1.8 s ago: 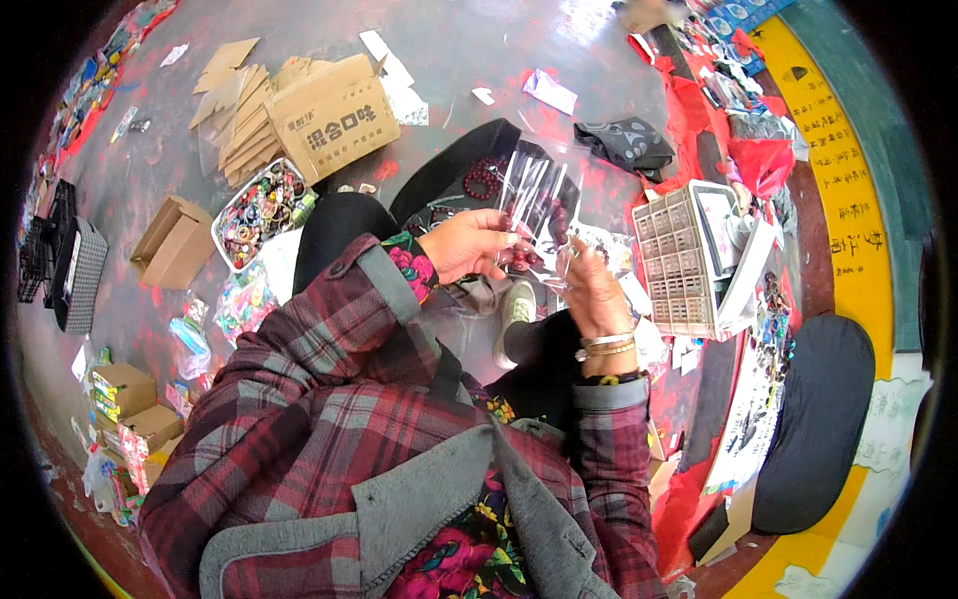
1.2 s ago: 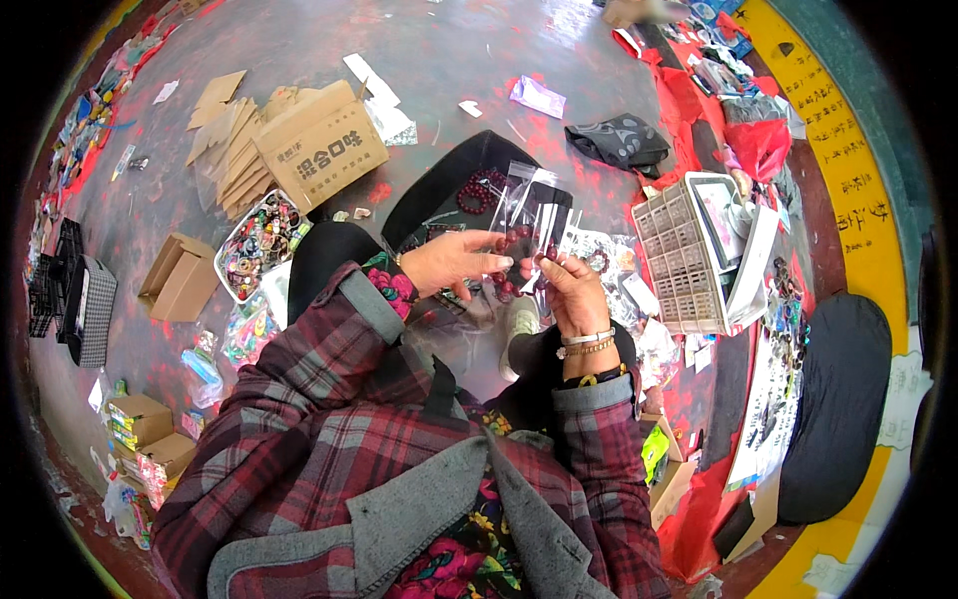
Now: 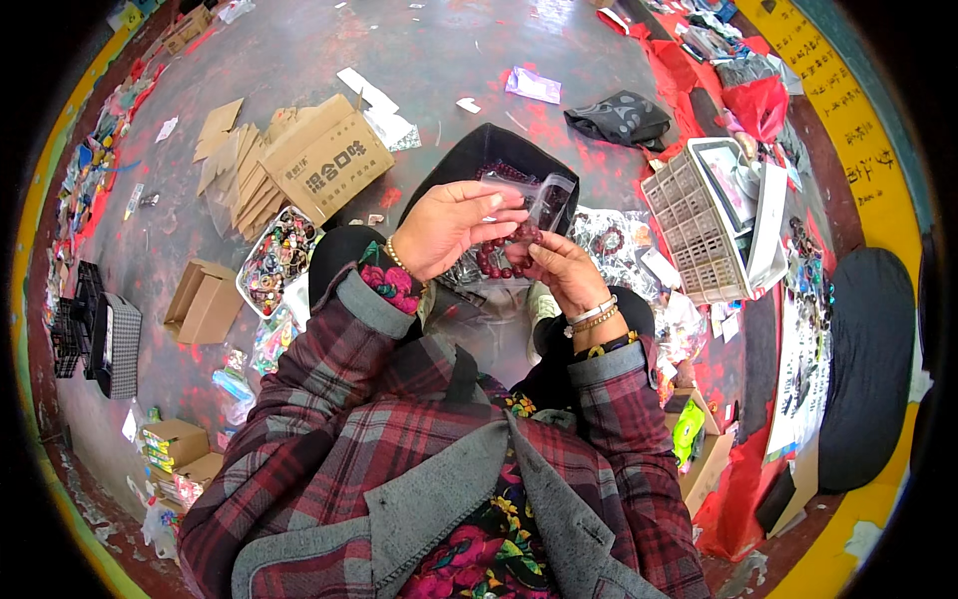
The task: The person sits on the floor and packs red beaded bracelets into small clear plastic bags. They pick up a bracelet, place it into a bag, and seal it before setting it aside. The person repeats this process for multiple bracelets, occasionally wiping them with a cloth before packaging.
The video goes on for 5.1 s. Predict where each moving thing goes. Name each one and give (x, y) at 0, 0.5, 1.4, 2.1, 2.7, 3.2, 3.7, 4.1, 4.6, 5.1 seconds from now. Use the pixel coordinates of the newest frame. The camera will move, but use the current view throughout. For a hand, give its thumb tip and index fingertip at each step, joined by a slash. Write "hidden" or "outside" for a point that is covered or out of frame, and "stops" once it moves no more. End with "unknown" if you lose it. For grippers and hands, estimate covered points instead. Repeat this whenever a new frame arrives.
red beaded bracelet in clear plastic bag: (519, 232) (511, 269) hidden (509, 252) (474, 213) stops
left hand: (493, 198)/(513, 191) (516, 223)/(538, 213) (529, 265)/(548, 245) (487, 227)/(510, 220) (435, 194)/(457, 186) (438, 194)/(457, 188) stops
right hand: (535, 246)/(525, 230) (536, 242)/(533, 222) (542, 257)/(546, 252) (645, 216)/(643, 212) (638, 253)/(632, 252) (554, 312)/(548, 305) (545, 322)/(547, 304) (547, 314)/(541, 284) (563, 307)/(555, 264) (587, 276)/(569, 271)

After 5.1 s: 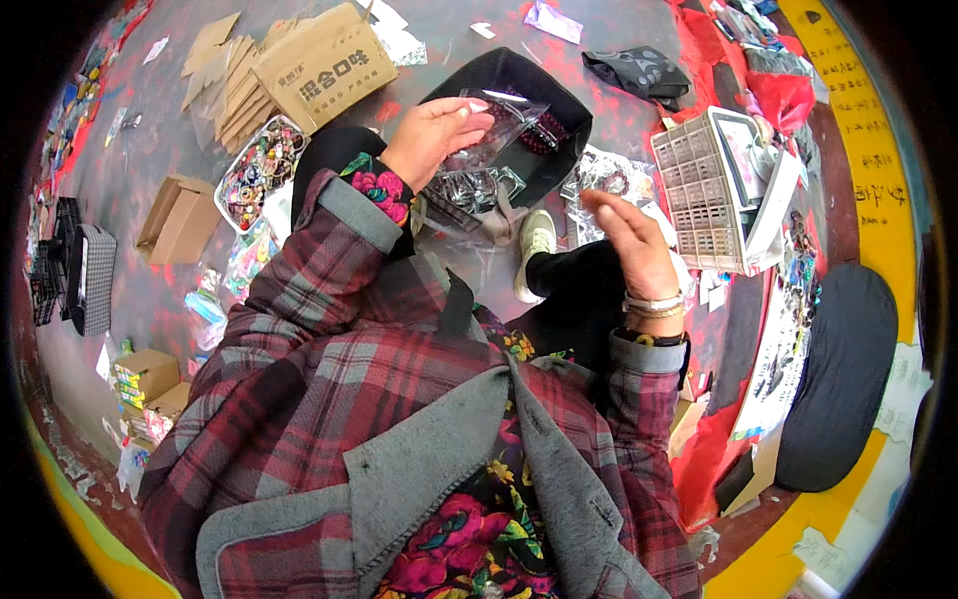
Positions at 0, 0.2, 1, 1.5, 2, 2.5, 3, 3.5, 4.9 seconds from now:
red beaded bracelet in clear plastic bag: (494, 129) (511, 126) (544, 189) (540, 215) (539, 218) (530, 214) (527, 195) (531, 217) (530, 213)
left hand: (468, 108)/(486, 106) (470, 113)/(491, 110) (516, 150)/(544, 151) (517, 158)/(546, 153) (511, 160)/(536, 163) (511, 166)/(526, 167) (516, 163)/(536, 145) (536, 204)/(548, 187) (512, 179)/(532, 170)
right hand: (612, 209)/(591, 201) (624, 209)/(611, 210) (601, 199)/(597, 187) (602, 208)/(602, 187) (603, 208)/(597, 201) (599, 206)/(595, 201) (619, 193)/(615, 178) (548, 218)/(557, 213) (594, 216)/(589, 213)

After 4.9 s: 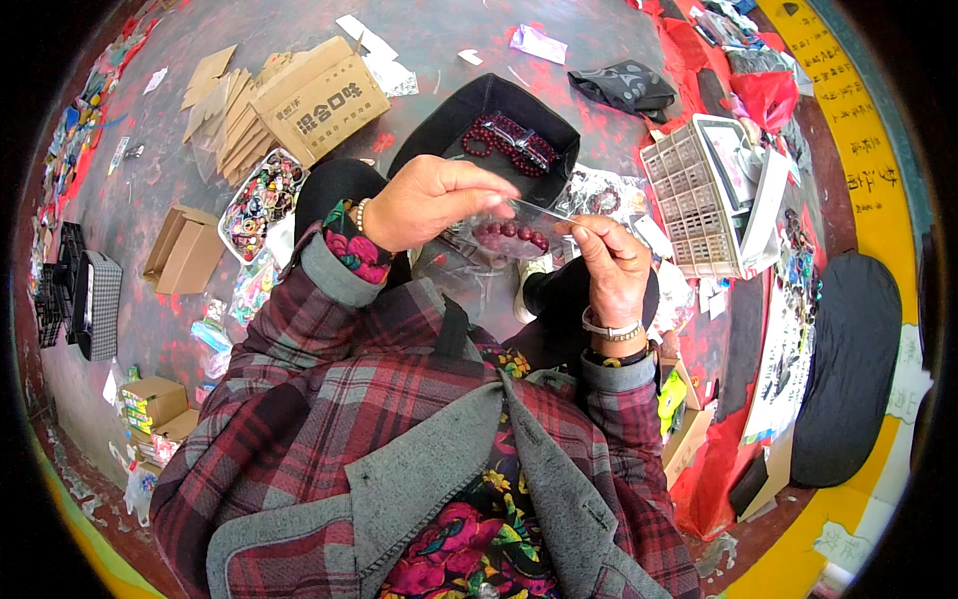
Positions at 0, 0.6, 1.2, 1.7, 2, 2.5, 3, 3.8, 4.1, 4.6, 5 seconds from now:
red beaded bracelet in clear plastic bag: (513, 234) (510, 270) (511, 239) (509, 230) (515, 240) (503, 222) (509, 238) (502, 240) (503, 230) (501, 200) (508, 194)
left hand: (494, 202)/(513, 193) (506, 252)/(501, 241) (481, 211)/(484, 209) (485, 172)/(505, 186) (502, 190)/(522, 201) (487, 164)/(504, 179) (511, 219)/(517, 219) (498, 206)/(497, 205) (497, 197)/(494, 201) (441, 129)/(458, 153) (448, 121)/(471, 139)
right hand: (575, 231)/(571, 229) (522, 251)/(524, 245) (554, 233)/(552, 232) (579, 217)/(563, 221) (584, 211)/(566, 216) (607, 206)/(591, 209) (531, 230)/(538, 219) (532, 237)/(539, 235) (550, 229)/(547, 232) (611, 209)/(587, 202) (539, 234)/(527, 210)

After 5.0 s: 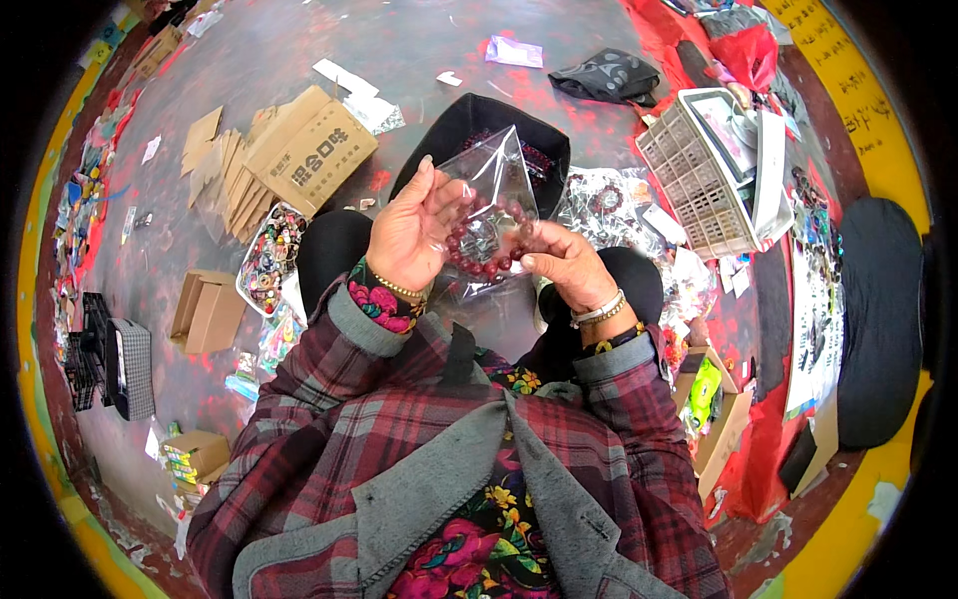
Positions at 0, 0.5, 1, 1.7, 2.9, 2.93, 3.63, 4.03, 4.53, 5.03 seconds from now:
red beaded bracelet in clear plastic bag: (486, 222) (516, 187) (488, 166) (525, 200) (497, 201) (494, 199) (503, 210) (509, 222) (520, 238) (522, 252)
left hand: (413, 163)/(439, 176) (480, 208)/(499, 201) (475, 206)/(482, 190) (518, 258)/(526, 258) (486, 206)/(503, 199) (482, 199)/(497, 192) (474, 194)/(514, 194) (492, 213)/(517, 202) (500, 217)/(527, 214) (503, 228)/(525, 228)
right hand: (526, 256)/(512, 233) (547, 227)/(538, 218) (550, 220)/(538, 210) (554, 210)/(564, 219) (550, 177)/(542, 178) (551, 182)/(543, 183) (533, 184)/(532, 187) (524, 185)/(523, 188) (527, 201)/(526, 202) (514, 216)/(525, 223)

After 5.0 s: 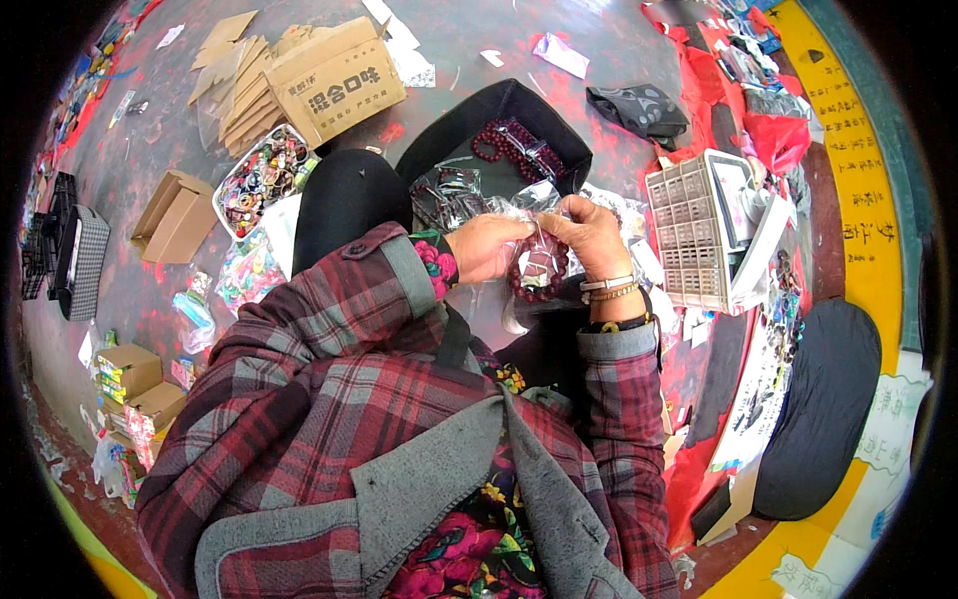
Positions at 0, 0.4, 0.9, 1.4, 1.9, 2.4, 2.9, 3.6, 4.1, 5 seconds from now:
red beaded bracelet in clear plastic bag: (540, 252) (538, 246) (548, 235) (561, 231) (553, 231) (517, 216) (507, 198) (503, 205) (491, 177) (483, 183)
left hand: (529, 224)/(549, 230) (532, 218)/(546, 214) (539, 213)/(552, 217) (408, 184)/(402, 146) (438, 177)/(457, 176) (494, 210)/(513, 222) (483, 211)/(504, 203) (484, 233)/(501, 217) (479, 210)/(488, 195) (494, 231)/(502, 209)
right hand: (546, 216)/(554, 226) (564, 206)/(562, 202) (579, 199)/(576, 192) (603, 191)/(600, 192) (587, 198)/(585, 190) (559, 200)/(548, 203) (542, 215)/(540, 214) (541, 214)/(537, 208) (540, 211)/(540, 190) (530, 217)/(527, 207)

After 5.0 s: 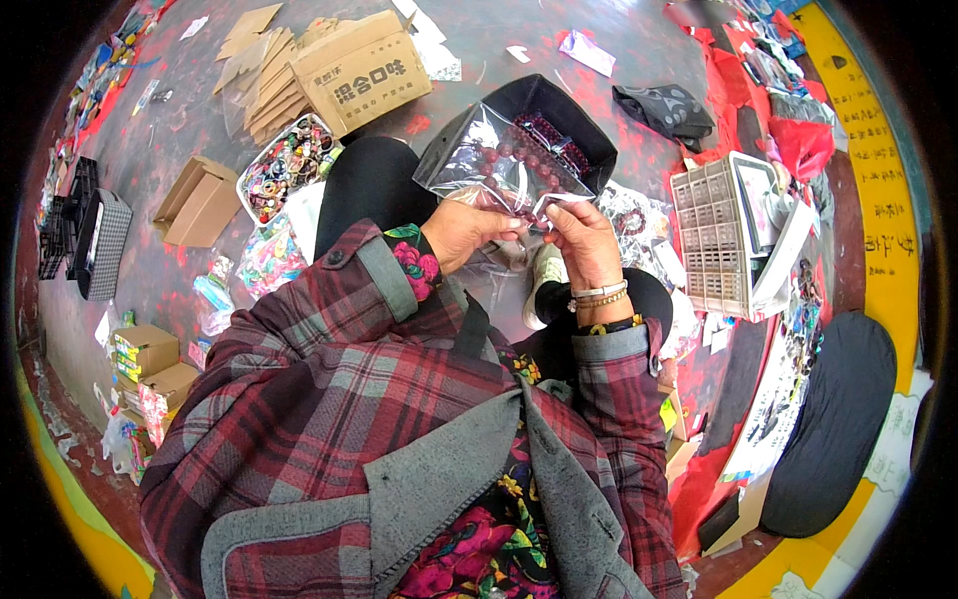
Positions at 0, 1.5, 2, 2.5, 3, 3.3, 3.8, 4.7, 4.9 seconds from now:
red beaded bracelet in clear plastic bag: (506, 174) (517, 174) (513, 179) (515, 202) (522, 223) (519, 228) (513, 227) (520, 217) (517, 219)
left hand: (515, 222)/(525, 201) (486, 175)/(499, 159) (491, 181)/(504, 165) (501, 192)/(520, 185) (496, 206)/(523, 209) (500, 212)/(520, 213) (493, 208)/(506, 209) (500, 201)/(513, 212) (499, 199)/(513, 211)
right hand: (552, 209)/(549, 199) (562, 213)/(560, 202) (562, 209)/(555, 209) (586, 203)/(571, 201) (559, 219)/(550, 223) (553, 220)/(545, 220) (544, 225)/(539, 228) (556, 214)/(549, 216) (548, 213)/(542, 216)

